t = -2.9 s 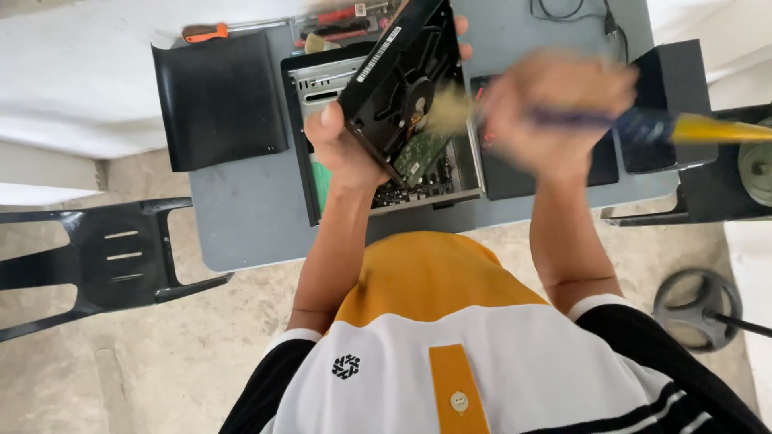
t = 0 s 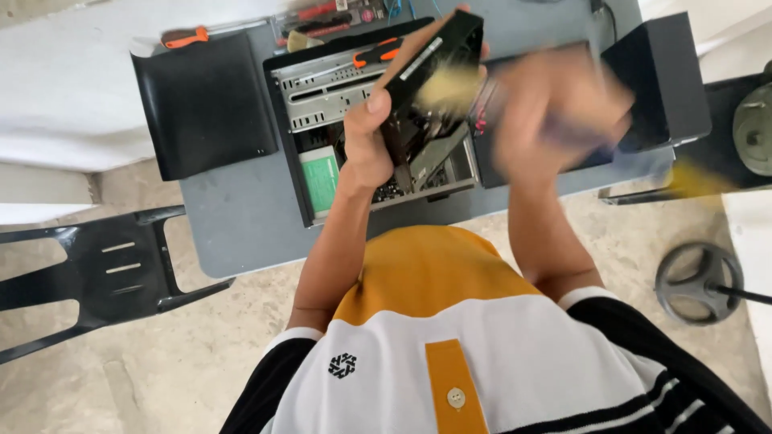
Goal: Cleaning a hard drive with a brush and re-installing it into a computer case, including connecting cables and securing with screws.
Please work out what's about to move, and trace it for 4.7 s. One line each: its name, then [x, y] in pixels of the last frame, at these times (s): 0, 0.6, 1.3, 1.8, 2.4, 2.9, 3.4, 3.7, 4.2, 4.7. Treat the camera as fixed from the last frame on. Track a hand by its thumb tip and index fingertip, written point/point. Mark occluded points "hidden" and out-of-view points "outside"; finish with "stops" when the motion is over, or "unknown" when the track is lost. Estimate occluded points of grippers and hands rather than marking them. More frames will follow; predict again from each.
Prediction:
black hard drive: [428, 96] [434, 94] [427, 100] [398, 90] [395, 85] [473, 124] [547, 117] [519, 86] [497, 92] [494, 97]
blue and yellow paintbrush: [579, 133] [590, 113] [524, 146] [517, 119] [503, 148] [568, 143] [587, 125] [537, 86] [519, 89] [486, 173]
left hand: [392, 103]/[464, 19] [388, 117]/[456, 14] [388, 116]/[440, 12] [348, 105]/[403, 5] [333, 87]/[373, 31] [430, 90]/[477, 90] [526, 91]/[546, 116] [401, 134]/[412, 130] [278, 200]/[286, 190] [312, 187]/[320, 179]
right hand: [508, 109]/[528, 116] [554, 77]/[549, 106] [492, 93]/[477, 88] [475, 82]/[460, 100] [474, 100]/[470, 119] [534, 124]/[543, 156] [525, 152]/[545, 132] [496, 111]/[537, 107] [489, 102]/[516, 106] [470, 161]/[479, 160]

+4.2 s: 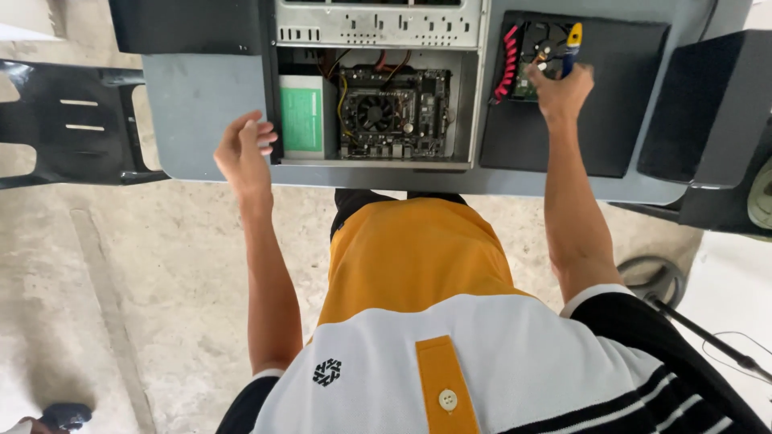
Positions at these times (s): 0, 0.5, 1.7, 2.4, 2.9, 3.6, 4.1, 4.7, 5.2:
blue and yellow paintbrush: [568, 60] [495, 145] hidden hidden hidden hidden hidden [464, 136] hidden
green RAM stick: hidden hidden hidden [394, 85] [385, 87] [364, 116] [593, 85] [568, 61] [574, 63]
left hand: [249, 128]/[262, 115] [294, 119]/[304, 112] [313, 51]/[275, 14] [308, 52]/[269, 16] [355, 83]/[361, 71] [357, 85]/[363, 98] [289, 41]/[303, 49] [255, 140]/[274, 137] [262, 129]/[280, 131]
right hand: [528, 65]/[555, 81] [482, 128]/[492, 129] [406, 82]/[401, 85] [424, 86]/[422, 89] [406, 105]/[409, 97] [374, 140]/[376, 131] [584, 96]/[592, 92] [570, 70]/[577, 65] [575, 75]/[579, 82]

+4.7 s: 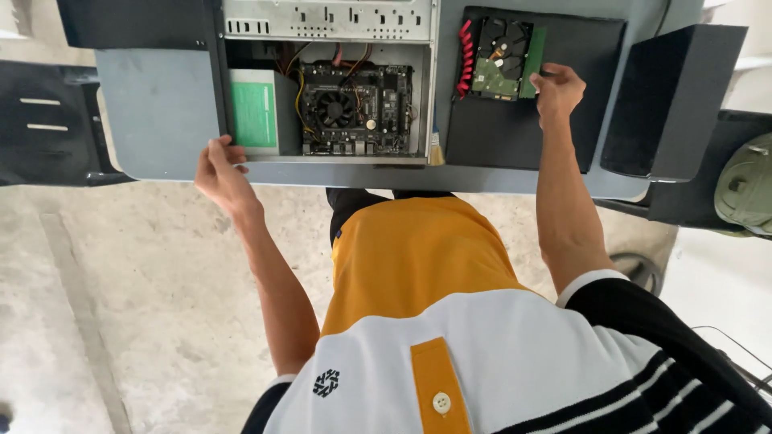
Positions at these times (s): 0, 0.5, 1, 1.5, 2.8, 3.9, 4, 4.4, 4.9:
green RAM stick: [532, 63] [539, 65] [515, 76] stops
left hand: [212, 142]/[233, 139] [219, 132]/[240, 133] [248, 80]/[254, 96] [245, 83]/[249, 97] [237, 76]/[242, 86] [244, 78]/[246, 92] [242, 78]/[244, 92] [302, 95]/[302, 81] [302, 90]/[296, 74]
right hand: [535, 72]/[541, 67] [540, 77]/[545, 83] [373, 92]/[373, 94] [381, 104]/[382, 110] [368, 106]/[367, 114] [415, 93]/[412, 104] [402, 95]/[404, 106] [346, 44]/[356, 41] [353, 45]/[366, 42]

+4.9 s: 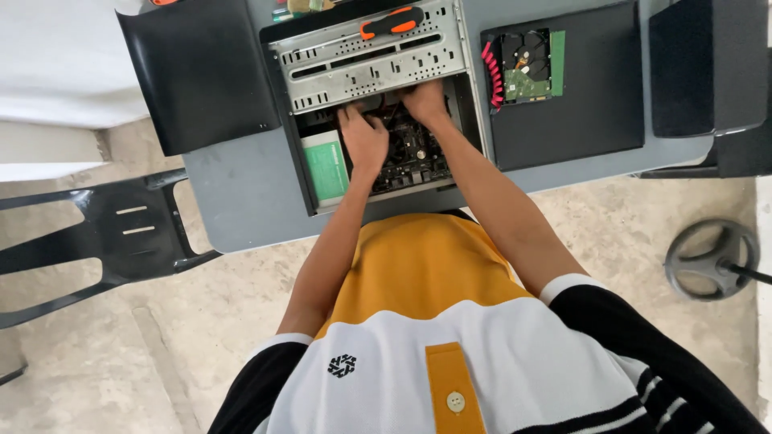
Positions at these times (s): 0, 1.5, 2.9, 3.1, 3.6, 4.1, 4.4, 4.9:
red, yellow and black drive power cable: hidden hidden [283, 117] [280, 125] [278, 131] [290, 142] [299, 124] [300, 120]
left hand: [370, 120]/[363, 108] [385, 127]/[381, 129] [258, 77]/[257, 90] [277, 106]/[252, 95] [274, 106]/[282, 112] [286, 126]/[283, 123] [326, 119]/[305, 123] [324, 114]/[308, 123]
right hand: [404, 72]/[412, 67] [418, 87]/[417, 84] [413, 87]/[416, 83] [399, 93]/[398, 91] [395, 158]/[395, 157] [401, 153]/[396, 162] [403, 153]/[393, 158] [403, 153]/[404, 159]

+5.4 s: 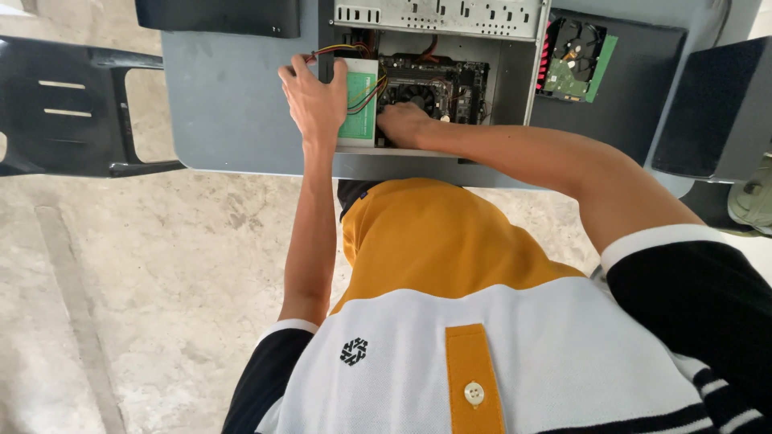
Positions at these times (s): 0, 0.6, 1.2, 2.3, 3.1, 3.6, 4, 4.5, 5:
red, yellow and black drive power cable: [309, 58] [314, 56] [315, 58] [316, 65] [319, 68] [321, 67] [321, 58] stops
left hand: [339, 63]/[315, 65] [338, 62]/[318, 67] [340, 65]/[321, 70] [342, 67]/[323, 73] [343, 73]/[326, 79] [343, 73]/[325, 82] [348, 64]/[318, 69] [346, 55]/[320, 64] [346, 57]/[324, 66]
right hand: [397, 132]/[393, 136] [394, 139]/[389, 137] [406, 139]/[406, 138] [401, 143]/[404, 149] [410, 148]/[413, 150] [393, 155]/[391, 154] [378, 142]/[385, 140] [372, 125]/[380, 125] [404, 141]/[413, 128]

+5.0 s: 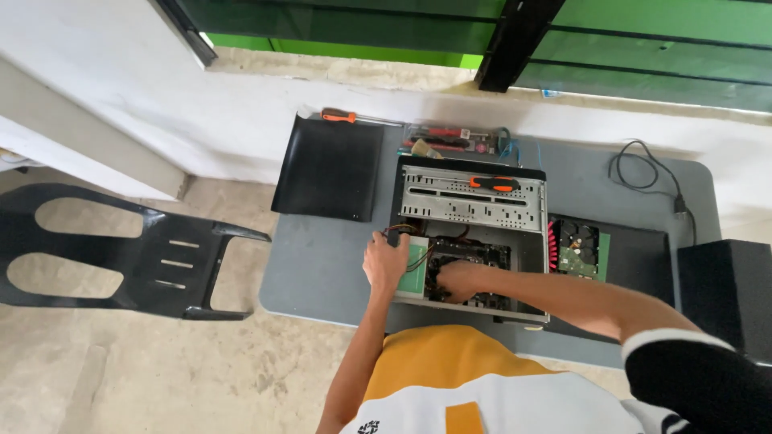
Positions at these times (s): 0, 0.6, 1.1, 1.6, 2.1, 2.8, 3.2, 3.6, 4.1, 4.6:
red, yellow and black drive power cable: [386, 233] [391, 226] [357, 257] [382, 268] [377, 269] [361, 252] stops
yellow and black power cable: [431, 256] [473, 226] [387, 219] [396, 231] [398, 221] [413, 212] [488, 214] stops
left hand: [406, 235]/[387, 241] [399, 224]/[404, 218] [381, 217]/[368, 214] [392, 235]/[408, 217] [400, 223]/[397, 231] [406, 226]/[396, 215] [475, 251]/[477, 253] [454, 232]/[457, 234] [457, 228]/[459, 231] [465, 235]/[463, 229]
right hand: [445, 303]/[453, 294] [473, 229]/[471, 237] [384, 222]/[414, 237] [387, 246]/[403, 241] [445, 257]/[439, 247] [490, 250]/[496, 246] [488, 244]/[484, 246] [484, 239]/[476, 240] stops

